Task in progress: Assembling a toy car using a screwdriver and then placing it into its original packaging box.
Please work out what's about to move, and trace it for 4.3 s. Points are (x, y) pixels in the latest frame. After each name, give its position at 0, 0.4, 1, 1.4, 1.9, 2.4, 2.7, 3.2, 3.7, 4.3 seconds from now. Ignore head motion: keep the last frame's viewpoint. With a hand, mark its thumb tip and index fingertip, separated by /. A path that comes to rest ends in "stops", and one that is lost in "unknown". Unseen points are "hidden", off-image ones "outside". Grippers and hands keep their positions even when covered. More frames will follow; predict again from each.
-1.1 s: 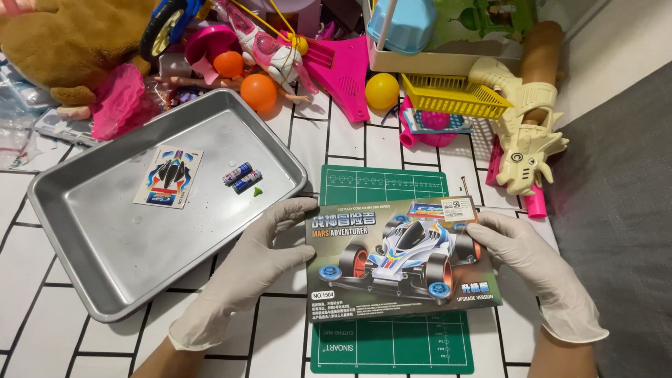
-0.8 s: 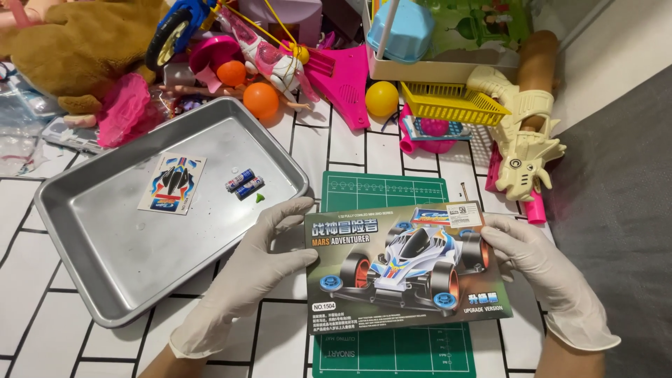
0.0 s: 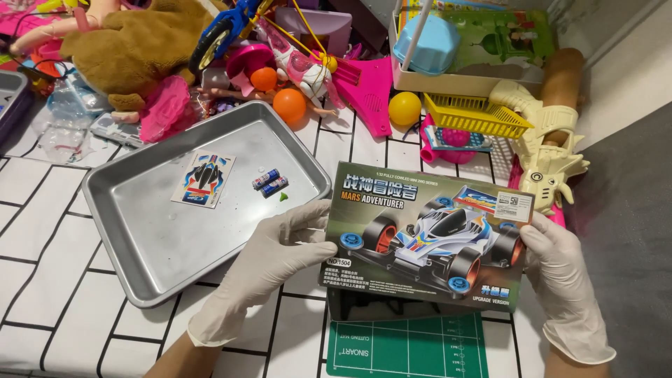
printed toy car box lid: (425, 236) (391, 126) outside (378, 11) (377, 48) (354, 68) stops
gray cardboard box bottom: (399, 307) (399, 307) (399, 307) (399, 307) (399, 307) (413, 269) (415, 259) (318, 217) (138, 179) (169, 169)
yellow and black toy car parts: hidden (385, 264) (385, 264) (385, 264) (385, 264) (386, 265) (391, 254) (315, 208) (153, 172) (213, 197)
white-backed red and blue sticker sheet: hidden (444, 264) (444, 264) (444, 264) (444, 264) (442, 264) (450, 257) (379, 195) (185, 138) hidden
left hand: (335, 250)/(346, 203) (265, 201)/(224, 129) (272, 12)/outside (339, 31)/(369, 26) (343, 85)/(364, 67) (332, 254)/(327, 244) (336, 259)/(335, 225) (233, 221)/(245, 193) (111, 223)/(64, 194) (158, 240)/(105, 210)
right hand: (520, 225)/(503, 205) (533, 215)/(512, 200) (488, 232)/(482, 212) (486, 234)/(482, 215) (484, 235)/(489, 214) (468, 249)/(463, 231) (492, 240)/(485, 220) (472, 220)/(447, 201) (447, 226)/(427, 225) (446, 231)/(426, 229)

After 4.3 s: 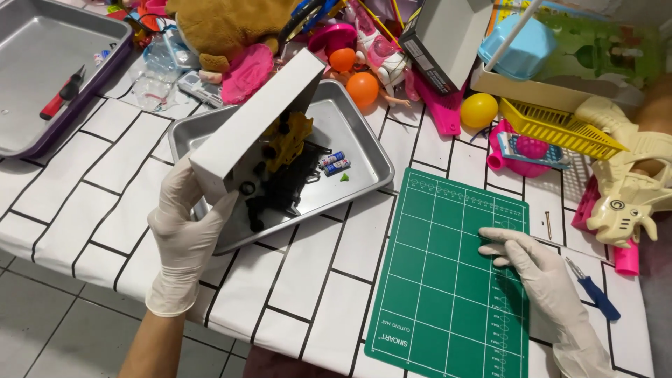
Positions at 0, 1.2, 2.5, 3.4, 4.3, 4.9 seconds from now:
gray cardboard box bottom: (260, 126) (323, 132) (458, 25) (452, 56) stops
silver metal tray: (289, 163) (289, 163) (289, 163) (285, 160) (295, 179) (295, 179)
yellow and black toy car parts: (281, 163) hidden (338, 164) stops
white-backed red and blue sticker sheet: hidden hidden (299, 194) (299, 194) (322, 196) (271, 185)
left hand: (232, 193)/(196, 156) (248, 156)/(240, 128) (458, 53)/(418, 50) (281, 235)/(256, 231) (304, 216)/(305, 183) (277, 204)/(271, 170)
right hand: (507, 238)/(483, 233) (502, 250)/(503, 214) (496, 256)/(493, 227) (501, 259)/(499, 235) stops

